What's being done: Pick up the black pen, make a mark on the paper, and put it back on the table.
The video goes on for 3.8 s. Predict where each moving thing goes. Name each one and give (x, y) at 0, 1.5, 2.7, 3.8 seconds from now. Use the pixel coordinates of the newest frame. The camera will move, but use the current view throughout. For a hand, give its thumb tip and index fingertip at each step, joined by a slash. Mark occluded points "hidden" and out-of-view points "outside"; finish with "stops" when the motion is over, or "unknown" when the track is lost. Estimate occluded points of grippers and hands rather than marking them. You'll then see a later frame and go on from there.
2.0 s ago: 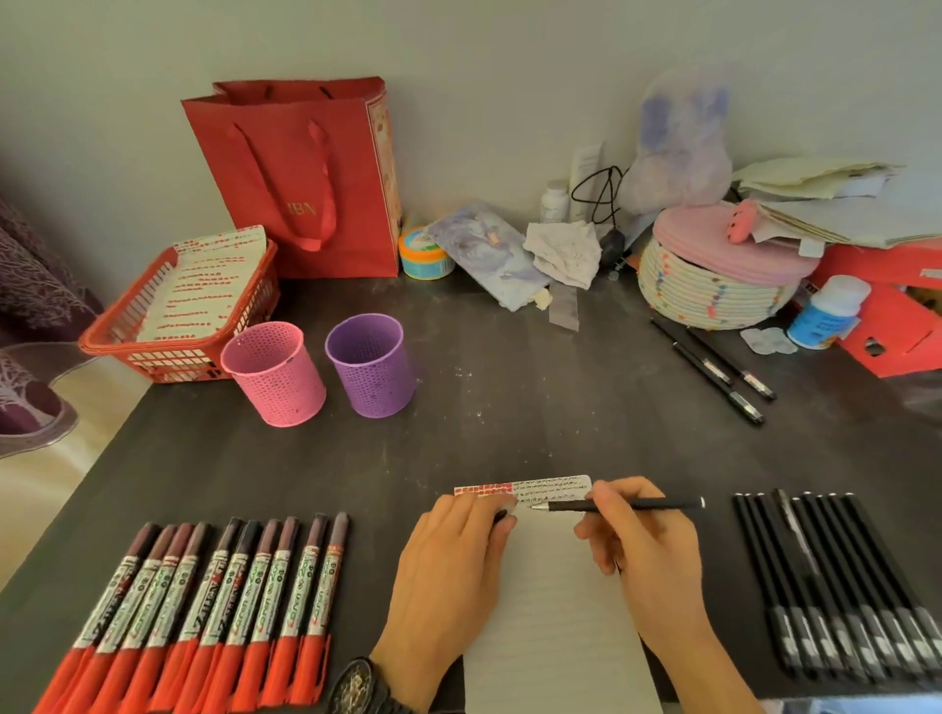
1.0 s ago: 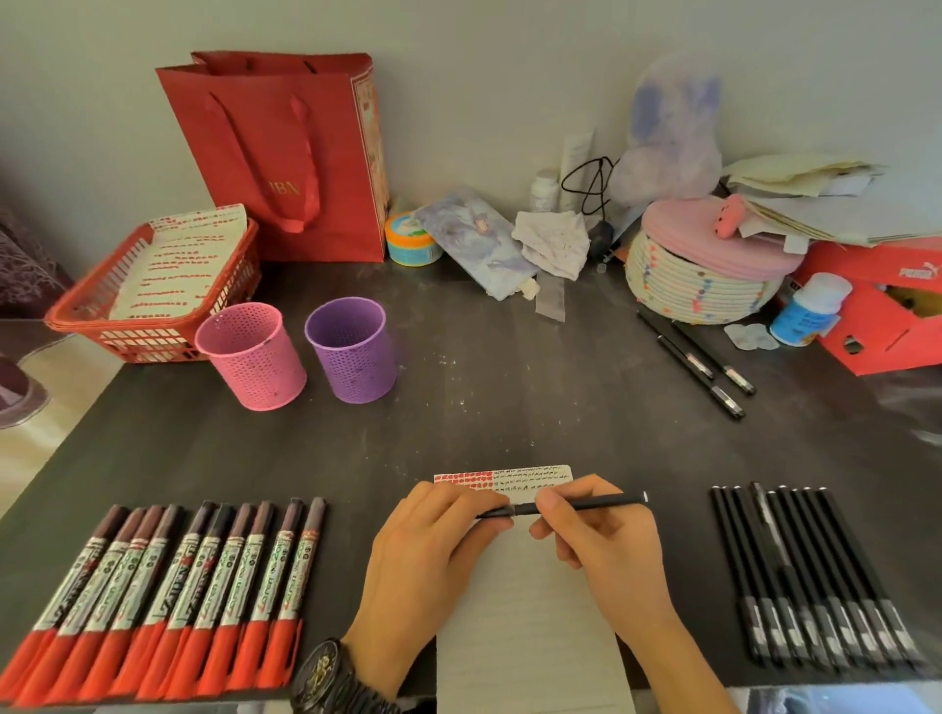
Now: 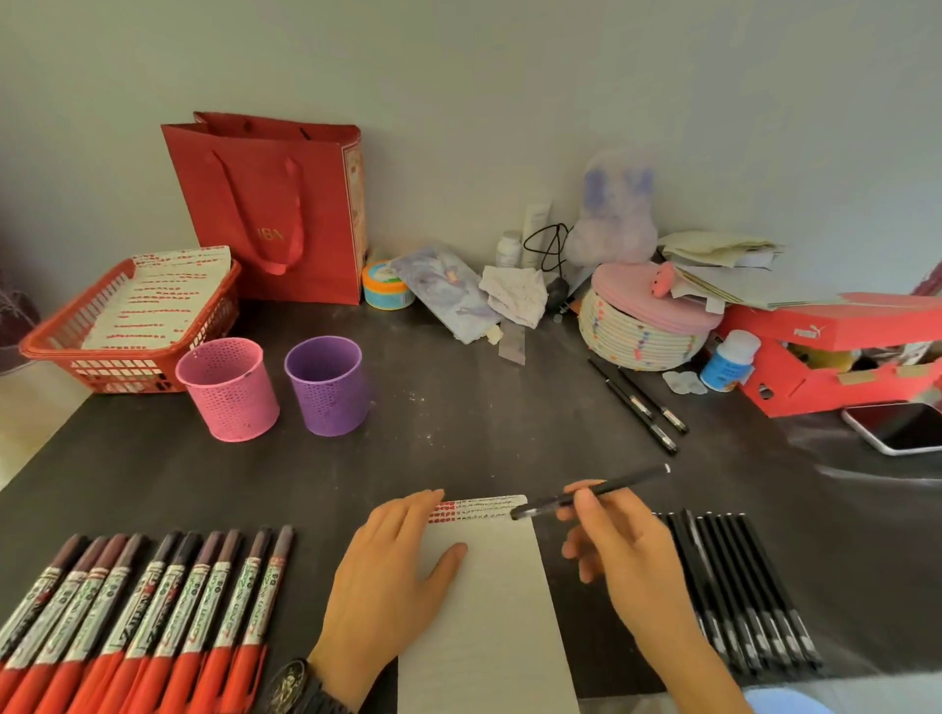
black pen: (592, 492) hidden (781, 582) (781, 582)
black pen: (642, 417) (639, 412) (508, 532) (576, 486)
left hand: (461, 546)/(443, 492) (452, 536)/(448, 507) (476, 561)/(477, 533) (478, 561)/(443, 542)
right hand: (581, 499)/(566, 499) (650, 430)/(657, 419) (473, 540)/(472, 534) (535, 471)/(552, 503)

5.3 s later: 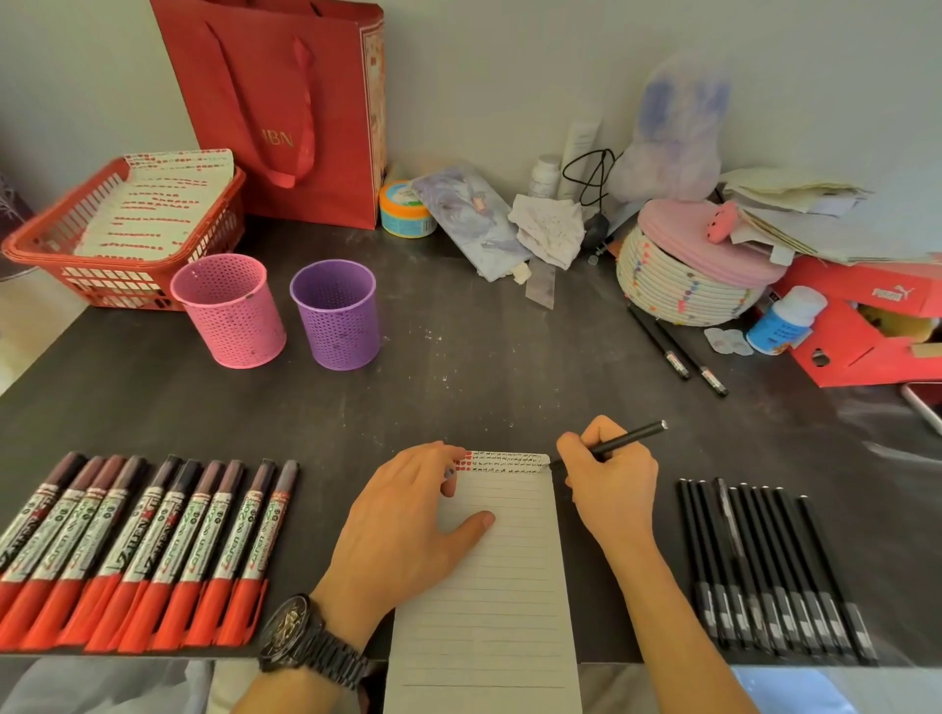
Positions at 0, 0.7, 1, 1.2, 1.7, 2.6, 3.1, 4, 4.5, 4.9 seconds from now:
black pen: (606, 446) (585, 480) (579, 486) (576, 493) (568, 488) (598, 467) (888, 555) (840, 570) stops
black pen: (658, 342) (658, 342) (658, 342) (658, 342) (658, 342) (658, 342) (658, 342) (658, 342) (652, 337) (604, 356)
left hand: (492, 517)/(454, 496) (449, 470)/(459, 493) (463, 482)/(471, 459) (464, 484)/(471, 455) (463, 490)/(469, 457) (470, 502)/(466, 451) (459, 500)/(461, 468) (460, 500)/(464, 468) (465, 485)/(470, 451) (462, 489)/(465, 460)
right hand: (568, 435)/(578, 461) (567, 474)/(550, 477) (556, 476)/(544, 474) (555, 487)/(541, 477) (547, 477)/(534, 479) (579, 469)/(561, 465) (858, 552)/(885, 534) (826, 527)/(829, 529) (656, 363)/(668, 347) (606, 372)/(614, 352)

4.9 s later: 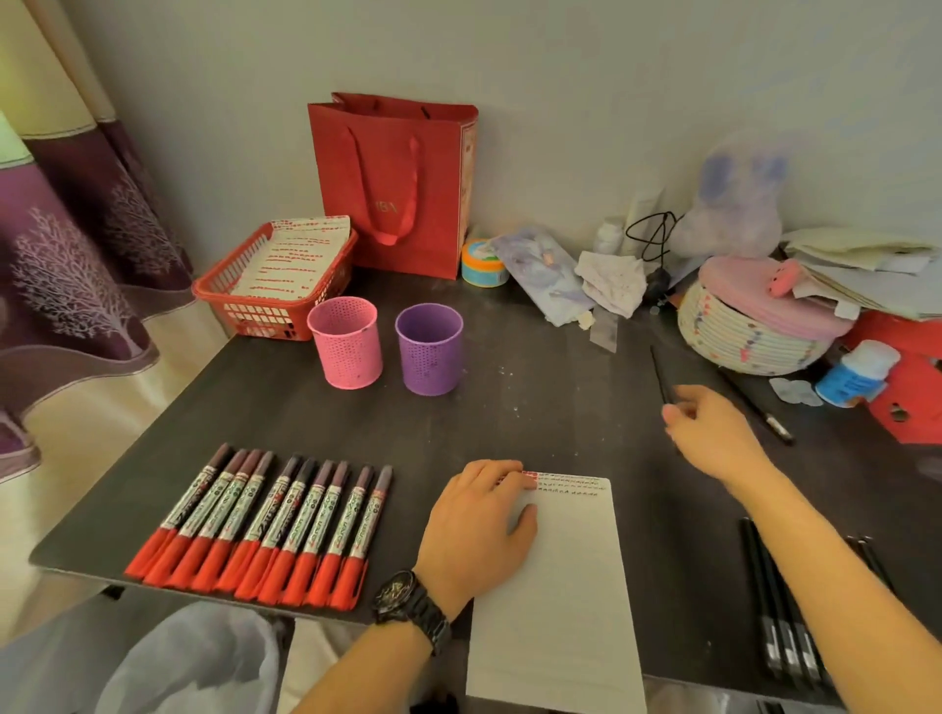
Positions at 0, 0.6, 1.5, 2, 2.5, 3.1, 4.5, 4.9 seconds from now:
black pen: (665, 395) (602, 504) (690, 476) (669, 464) (663, 464) (664, 464) (649, 495) (643, 494)
left hand: (532, 503)/(534, 479) (562, 515)/(533, 530) (551, 517)/(533, 491) (552, 516)/(534, 478) (550, 517)/(531, 482) (549, 514)/(530, 481) (535, 489)/(542, 469) (534, 485)/(544, 476)
right hand: (667, 410)/(675, 393) (569, 511)/(569, 499) (655, 465)/(645, 465) (630, 454)/(640, 483) (627, 460)/(635, 484) (630, 462)/(639, 484) (620, 482)/(609, 489) (616, 485)/(606, 488)

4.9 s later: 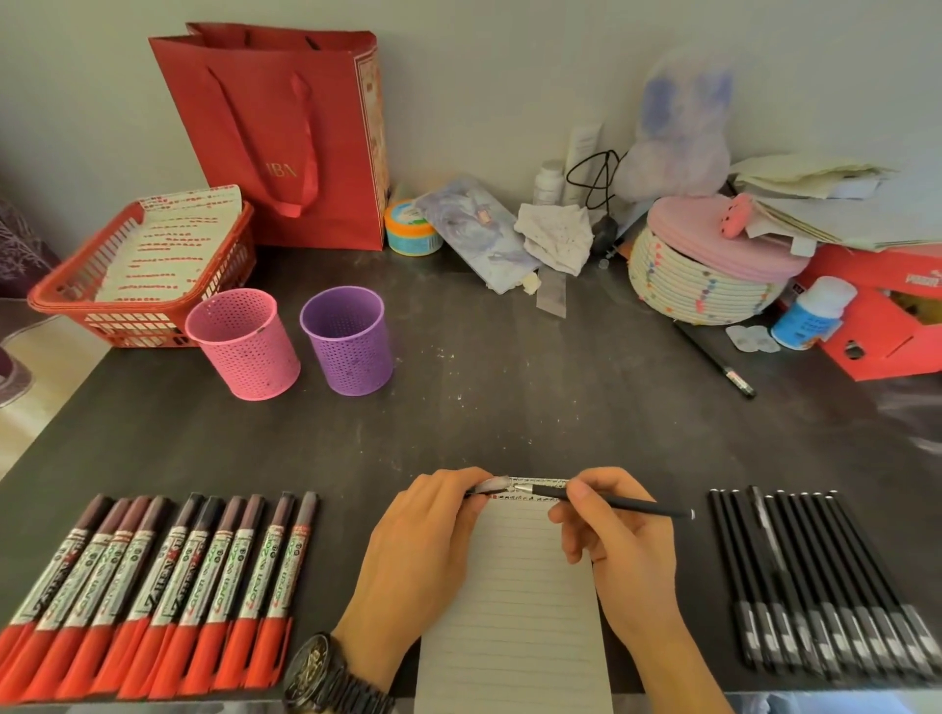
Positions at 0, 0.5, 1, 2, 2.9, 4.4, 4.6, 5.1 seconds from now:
black pen: (603, 501) (574, 505) (683, 481) (915, 578) hidden (907, 578) stops
black pen: (714, 359) (714, 359) (714, 359) (714, 359) (693, 367) (651, 462) (646, 463) (636, 462)
left hand: (481, 497)/(493, 480) (490, 514)/(502, 492) (500, 519)/(488, 464) (486, 517)/(485, 483) (486, 509)/(483, 474) (517, 542)/(480, 523) (519, 540)/(488, 525) (513, 539)/(475, 525)
right hand: (573, 487)/(563, 489) (537, 502)/(532, 493) (643, 485)/(629, 474) (899, 583)/(904, 565) (705, 391)/(722, 360) (592, 433)/(606, 476) (597, 447)/(608, 482) (591, 449)/(598, 479)

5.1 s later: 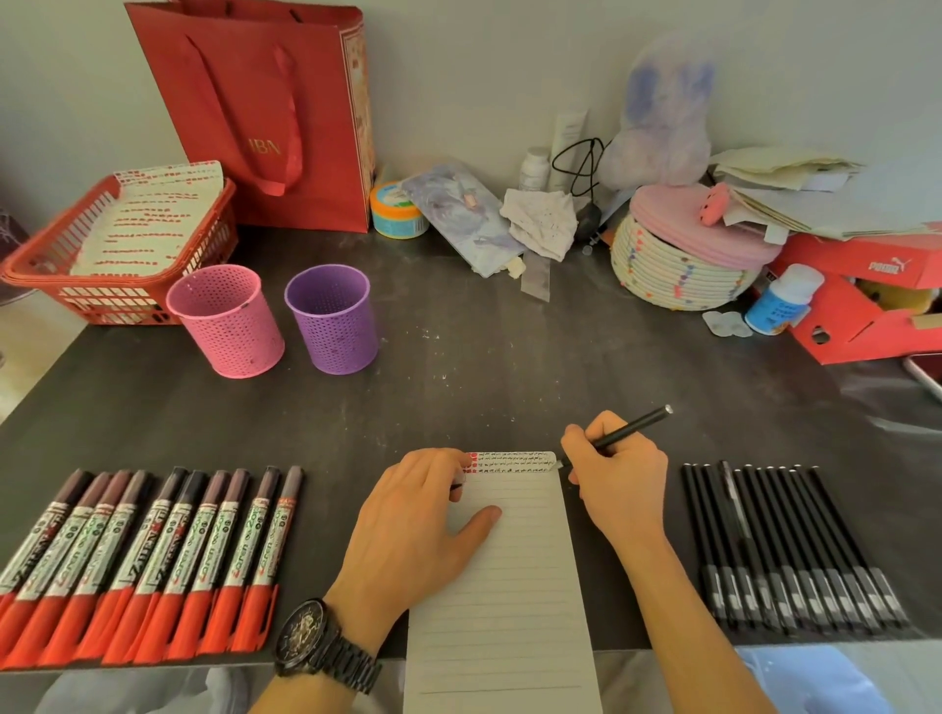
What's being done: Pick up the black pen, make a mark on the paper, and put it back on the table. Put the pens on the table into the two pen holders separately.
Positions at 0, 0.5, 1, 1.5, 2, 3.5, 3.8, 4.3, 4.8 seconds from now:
black pen: (614, 437) (614, 436) (641, 438) (566, 472) (561, 475) (904, 556) hidden hidden hidden
bunch of black pens: (736, 545) (736, 545) (736, 545) (736, 545) (736, 545) (736, 545) (733, 551) (685, 535) (655, 505)
bunch of black pens: (820, 546) (820, 546) (820, 546) (820, 546) (820, 546) (820, 546) (825, 554) (795, 548) (756, 527)
left hand: (495, 509)/(458, 495) (498, 511)/(472, 494) (465, 484)/(462, 492) (471, 481)/(473, 459) (475, 484)/(479, 462) (772, 515)/(671, 463) (792, 528)/(670, 482) (748, 503)/(669, 486) (680, 507)/(660, 491)
right hand: (572, 426)/(578, 454) (574, 429)/(580, 457) (612, 404)/(588, 432) (549, 458)/(529, 468) (545, 459)/(530, 472) (858, 494)/(888, 495) (808, 505)/(873, 512) (761, 504)/(823, 503) (726, 504)/(760, 480)

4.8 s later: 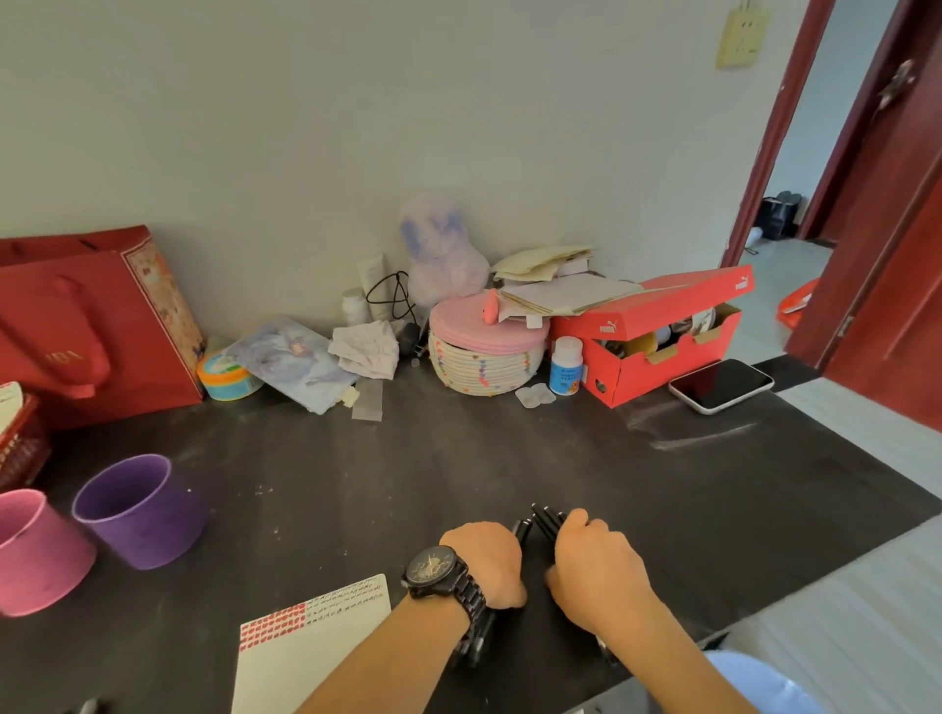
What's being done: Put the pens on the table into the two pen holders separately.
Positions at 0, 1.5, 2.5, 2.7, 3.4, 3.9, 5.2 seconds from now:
bunch of black pens: (493, 589) outside (80, 471) (118, 473) stops
bunch of black pens: (580, 577) (275, 431) (132, 462) (142, 467) (140, 475) stops
left hand: (511, 583)/(494, 573) outside (52, 416)/(82, 411) (78, 419)/(125, 414) outside outside outside
right hand: (546, 566)/(570, 531) (287, 366)/(261, 391) (134, 386)/(113, 416) (135, 414)/(114, 418) (188, 497)/(192, 492) outside (56, 710)/outside

